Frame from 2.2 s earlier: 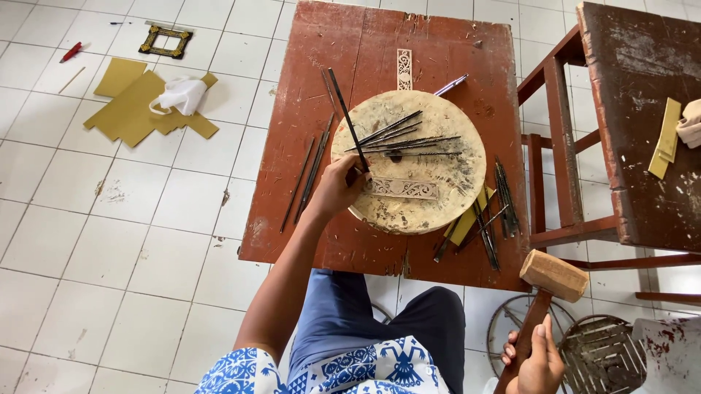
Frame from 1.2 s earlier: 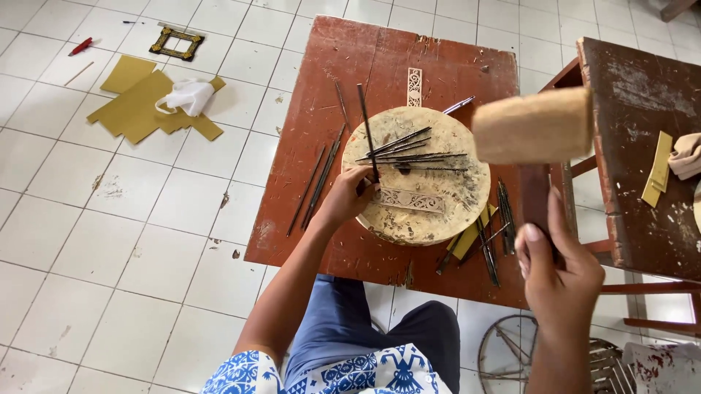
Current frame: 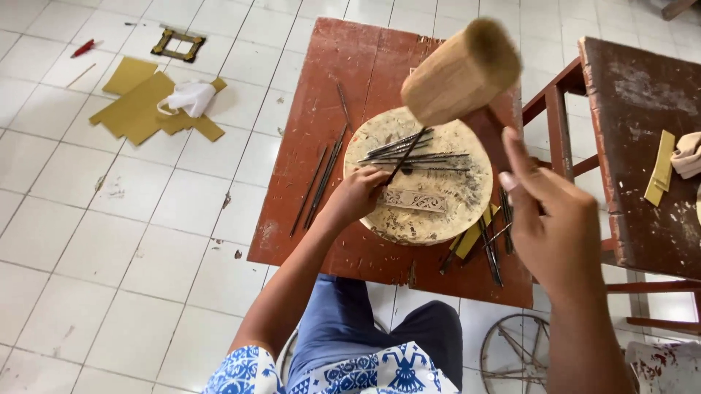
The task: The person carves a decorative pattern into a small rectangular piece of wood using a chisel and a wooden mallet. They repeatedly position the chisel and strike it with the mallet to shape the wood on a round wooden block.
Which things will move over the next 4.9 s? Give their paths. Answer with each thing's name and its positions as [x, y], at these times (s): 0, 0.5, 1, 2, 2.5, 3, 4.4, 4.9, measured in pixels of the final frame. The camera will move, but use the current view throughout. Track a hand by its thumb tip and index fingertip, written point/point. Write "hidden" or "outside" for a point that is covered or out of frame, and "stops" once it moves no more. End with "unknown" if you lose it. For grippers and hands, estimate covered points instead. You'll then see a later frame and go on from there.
wooden mallet: [476, 101] [512, 114] [486, 118] [456, 83] [517, 93] [509, 132] [541, 265] [546, 287]
long flat black chisel: [407, 153] [376, 135] [382, 139] [393, 146] [395, 172] [370, 138] [415, 160] hidden
left hand: [383, 185]/[393, 178] [383, 187]/[381, 187] [381, 187]/[380, 186] [381, 186]/[387, 179] [378, 186]/[394, 176] [381, 188]/[374, 192] [360, 171]/[365, 168] [377, 159]/[386, 154]
right hand: [511, 179]/[514, 133] [532, 196]/[546, 153] [512, 195]/[520, 153] [499, 155]/[496, 100] [536, 177]/[549, 129] [532, 207]/[541, 168] [539, 316]/[555, 292] [543, 335]/[559, 314]

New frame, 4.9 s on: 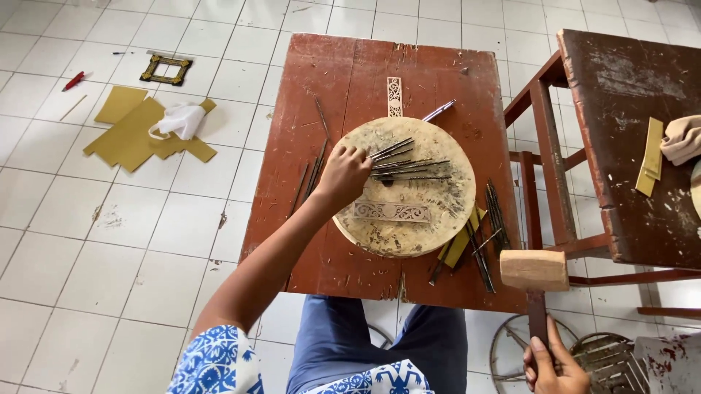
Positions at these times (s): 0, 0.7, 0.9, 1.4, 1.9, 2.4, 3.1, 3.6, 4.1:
wooden mallet: [535, 289] [527, 303] [521, 302] [517, 307] [521, 312] stops
thin pointed metal chisel: hidden [359, 161] [335, 162] [391, 168] hidden hidden hidden hidden hidden
slim dark metal chisel: hidden hidden hidden hidden hidden [378, 167] [355, 167] [356, 172] [359, 171]
left hand: [358, 170]/[366, 164] [357, 190]/[363, 180] [356, 199]/[346, 197] [355, 172]/[376, 170] [385, 162]/[388, 165] [373, 171]/[379, 171] [367, 198]/[364, 196] stops
right hand: [534, 340]/[549, 317] [526, 350]/[540, 330] [522, 350]/[535, 330] [519, 353]/[532, 333] [521, 360]/[535, 340] stops

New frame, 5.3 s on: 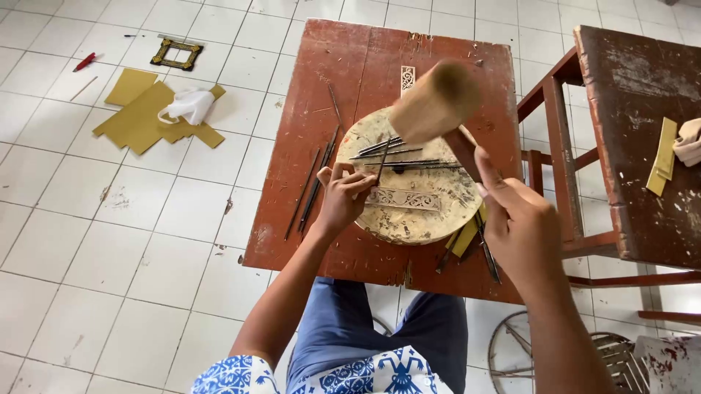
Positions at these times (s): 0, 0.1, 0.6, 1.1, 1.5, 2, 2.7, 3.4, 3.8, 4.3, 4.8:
wooden mallet: [449, 123] [434, 125] [430, 139] [516, 193] [516, 221] [516, 231] [511, 241] [505, 249] [507, 255] [491, 279] [501, 281]
slim dark metal chisel: [383, 160] [383, 163] [381, 168] [365, 158] [366, 171] [367, 190] [365, 170] [372, 160] [368, 158] [349, 158] [354, 162]
left hand: [373, 187]/[379, 182] [374, 184]/[379, 181] [375, 185]/[379, 183] [372, 183]/[371, 183] [372, 187]/[372, 187] [363, 198]/[373, 191] [374, 187]/[372, 181] [380, 185]/[378, 179] [380, 184]/[381, 177] [370, 179]/[371, 176] [373, 181]/[376, 181]
right hand: [490, 189]/[477, 153] [483, 193]/[466, 148] [483, 200]/[461, 159] [524, 258]/[537, 225] [521, 278]/[534, 251] [521, 283]/[532, 257] [514, 293]/[527, 267] [508, 300]/[518, 275] [508, 306]/[520, 281] [482, 324]/[498, 301] [491, 329]/[506, 301]

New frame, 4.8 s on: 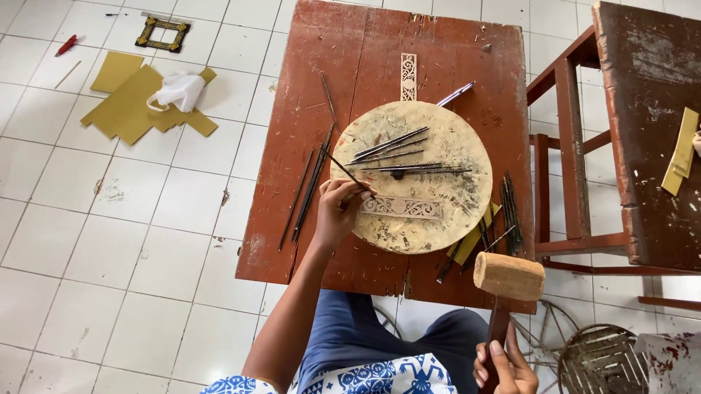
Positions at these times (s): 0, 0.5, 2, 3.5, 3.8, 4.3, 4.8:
wooden mallet: [504, 297] [504, 284] [519, 310] [515, 309] [522, 317] stops
slim dark metal chisel: [348, 173] [321, 165] [364, 170] [421, 178] [423, 184] stops
left hand: [369, 193]/[372, 192] [352, 186]/[354, 181] [369, 192]/[366, 188] [390, 173]/[394, 170] [394, 166]/[395, 158] [366, 144]/[366, 138] [364, 146]/[367, 141]
right hand: [492, 348]/[509, 318] [488, 328]/[507, 302] [500, 355]/[516, 324] [499, 352]/[519, 330] [504, 357]/[520, 332] stops

